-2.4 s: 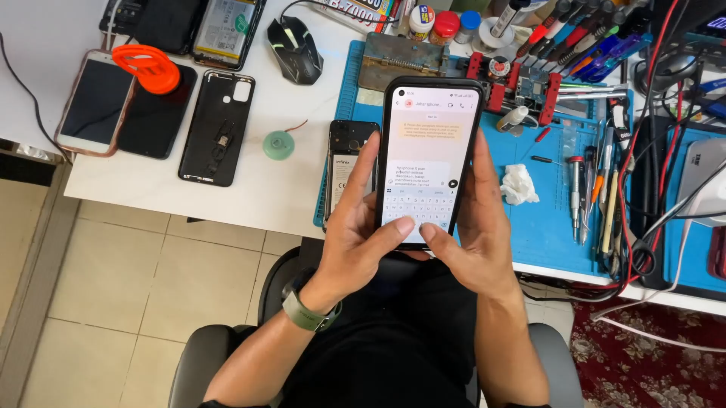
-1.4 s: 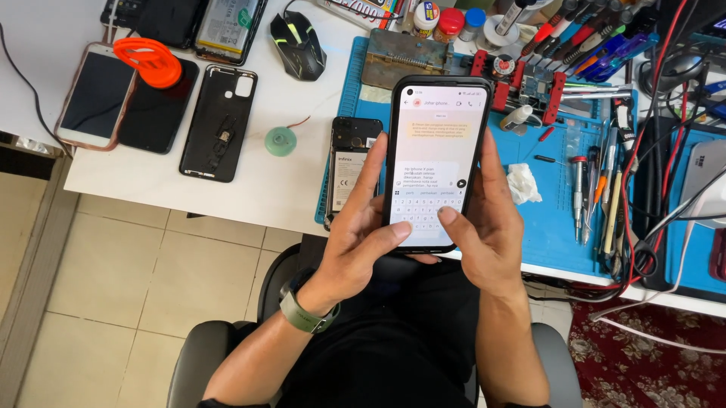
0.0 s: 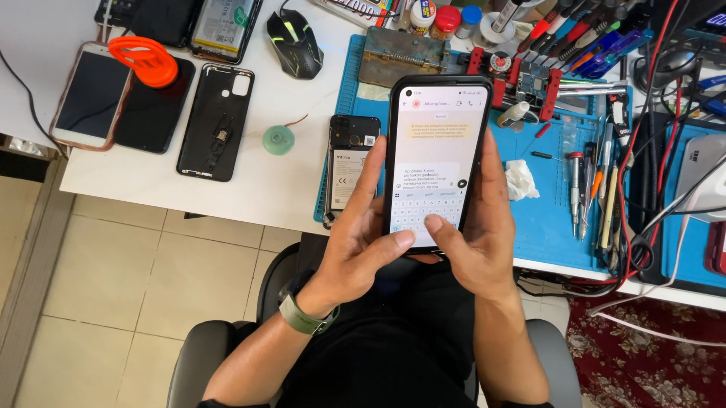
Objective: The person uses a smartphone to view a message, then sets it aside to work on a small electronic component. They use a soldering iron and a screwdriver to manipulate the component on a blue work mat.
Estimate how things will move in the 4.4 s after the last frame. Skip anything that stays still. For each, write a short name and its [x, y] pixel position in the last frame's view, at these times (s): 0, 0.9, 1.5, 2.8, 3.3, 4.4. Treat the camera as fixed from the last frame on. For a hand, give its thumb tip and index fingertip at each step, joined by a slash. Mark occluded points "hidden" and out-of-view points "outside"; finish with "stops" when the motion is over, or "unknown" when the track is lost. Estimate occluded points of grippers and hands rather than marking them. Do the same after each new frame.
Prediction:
left hand: [409, 232]/[377, 143] [410, 237]/[379, 149] [406, 234]/[372, 144] [412, 238]/[373, 145] [416, 239]/[377, 146] [420, 246]/[386, 154]
right hand: [434, 213]/[489, 136] [427, 216]/[489, 138] [432, 228]/[483, 135] [446, 230]/[486, 139] [451, 230]/[490, 141] [456, 198]/[491, 148]

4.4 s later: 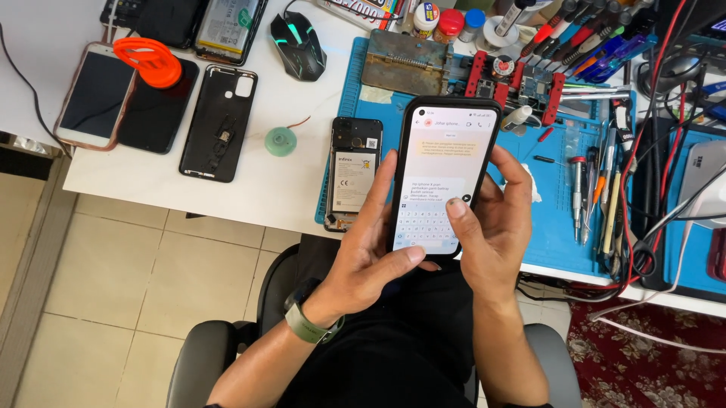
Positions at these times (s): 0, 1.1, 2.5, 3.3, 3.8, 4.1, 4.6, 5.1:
black smartphone: [442, 178] [442, 180] [425, 180] [417, 172] stops
left hand: [421, 249]/[388, 157] [420, 250]/[387, 157] [404, 250]/[368, 159] [395, 239]/[362, 148] [397, 240]/[364, 148] [398, 242]/[365, 150] [396, 255]/[363, 153] [405, 248]/[360, 153]
right hand: [457, 202]/[493, 152] [442, 211]/[494, 155] [454, 239]/[473, 164] [419, 261]/[452, 176] [422, 255]/[449, 173] [424, 259]/[450, 176] [420, 252]/[450, 174] [423, 255]/[444, 178]

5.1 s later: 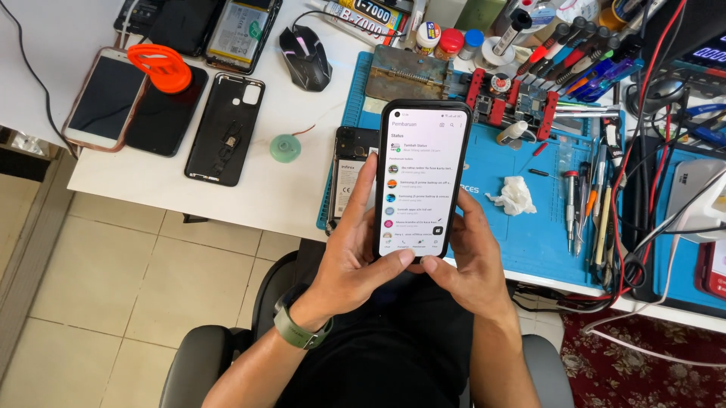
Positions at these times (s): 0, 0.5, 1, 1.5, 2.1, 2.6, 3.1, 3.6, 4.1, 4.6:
black smartphone: [421, 182] [418, 184] [404, 186] [407, 188] [396, 193] [298, 189] [252, 197] [103, 123] [97, 106] [102, 100]
left hand: [410, 251]/[368, 159] [399, 253]/[366, 163] [398, 262]/[350, 165] [400, 262]/[352, 168] [387, 275]/[345, 177] [248, 229]/[240, 173] [201, 237]/[216, 200] [41, 131]/[62, 121] [73, 152]/[37, 141] [141, 151]/[61, 121]
right hand: [425, 259]/[447, 186] [419, 260]/[445, 186] [410, 259]/[431, 187] [413, 261]/[431, 188] [399, 241]/[428, 162] [309, 219]/[324, 166] [282, 252]/[293, 195] [349, 284]/[344, 243] [398, 282]/[392, 247] [417, 283]/[408, 253]

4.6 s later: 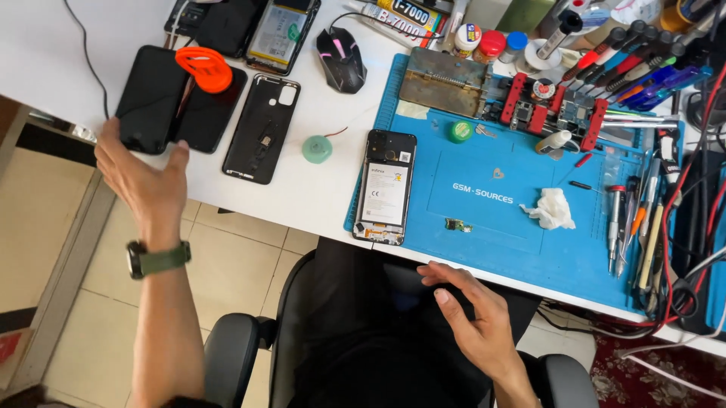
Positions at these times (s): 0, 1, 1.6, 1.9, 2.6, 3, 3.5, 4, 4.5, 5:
black smartphone: [150, 100] [167, 214] [247, 137] [237, 141] [287, 128] stops
black phone back cover: [261, 129] [258, 129] [277, 143] [266, 134] [255, 130] stops
small green circuit board: [457, 226] [457, 226] [457, 226] [457, 226] [457, 226] [457, 226] [457, 226] [459, 229] [495, 239] [588, 317]
left hand: [182, 149]/[113, 120] [148, 264]/[112, 260] [270, 194]/[220, 178] [270, 201]/[198, 165] [261, 186]/[188, 161] [271, 187]/[177, 174] [448, 246]/[451, 227] [488, 399]/outside [497, 253]/[494, 221] [581, 334]/[602, 287]
right hand: [440, 295]/[433, 263] [278, 192]/[279, 194] [289, 199]/[294, 199] [274, 192]/[277, 191] [386, 357]/[381, 347] [421, 386]/[418, 363] [443, 351]/[442, 340] [472, 234]/[473, 227] [513, 253]/[524, 244] [593, 326]/[631, 310]

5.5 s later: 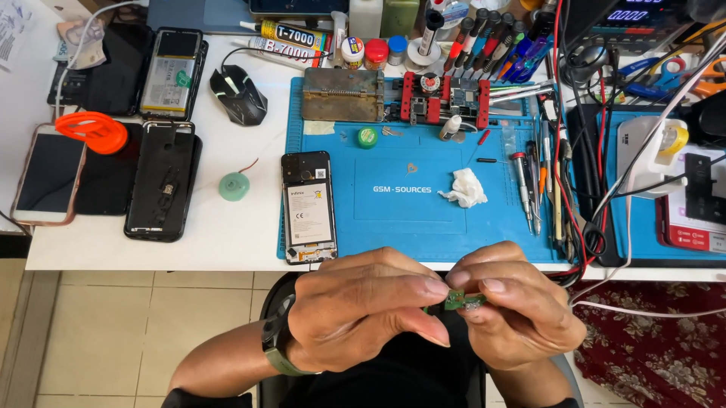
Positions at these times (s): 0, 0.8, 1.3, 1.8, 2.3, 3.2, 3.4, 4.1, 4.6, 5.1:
small green circuit board: [461, 300] [443, 283] [416, 261] [399, 247] [387, 238] stops
green-handled soldering iron: hidden hidden hidden hidden [457, 181] [455, 188] [456, 188] [467, 187] [473, 275] [428, 281]
left hand: [440, 328]/[431, 286] [433, 295]/[422, 282] [385, 233]/[383, 234] [387, 237]/[405, 224] [406, 144]/[403, 126] [422, 138]/[420, 82] [423, 139]/[420, 83] [422, 130]/[427, 87] [374, 215]/[379, 203] [372, 245]/[376, 241]
right hand: [471, 308]/[489, 284] [458, 287]/[462, 273] unknown

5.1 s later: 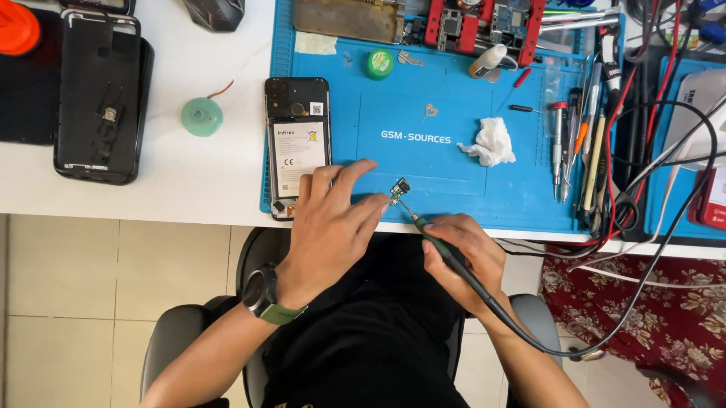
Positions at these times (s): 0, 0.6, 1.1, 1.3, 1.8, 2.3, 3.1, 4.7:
small green circuit board: [398, 190] [397, 192] [398, 192] [399, 192] [400, 191] [427, 226] [512, 333] [405, 234]
green-handled soldering iron: [447, 254] [446, 256] [446, 256] [446, 256] [450, 256] [512, 242] [626, 366] hidden
left hand: [382, 205]/[385, 200] [393, 189]/[378, 181] [395, 188]/[391, 174] [398, 188]/[399, 171] [398, 188]/[403, 179] [402, 193]/[412, 178] [531, 367]/[501, 343] [406, 257]/[397, 245]
right hand: [425, 237]/[425, 228] [422, 241]/[418, 233] [420, 240]/[416, 232] [422, 239]/[416, 232] [425, 241]/[425, 231] [502, 231]/[506, 208] [565, 358]/[652, 366] unknown

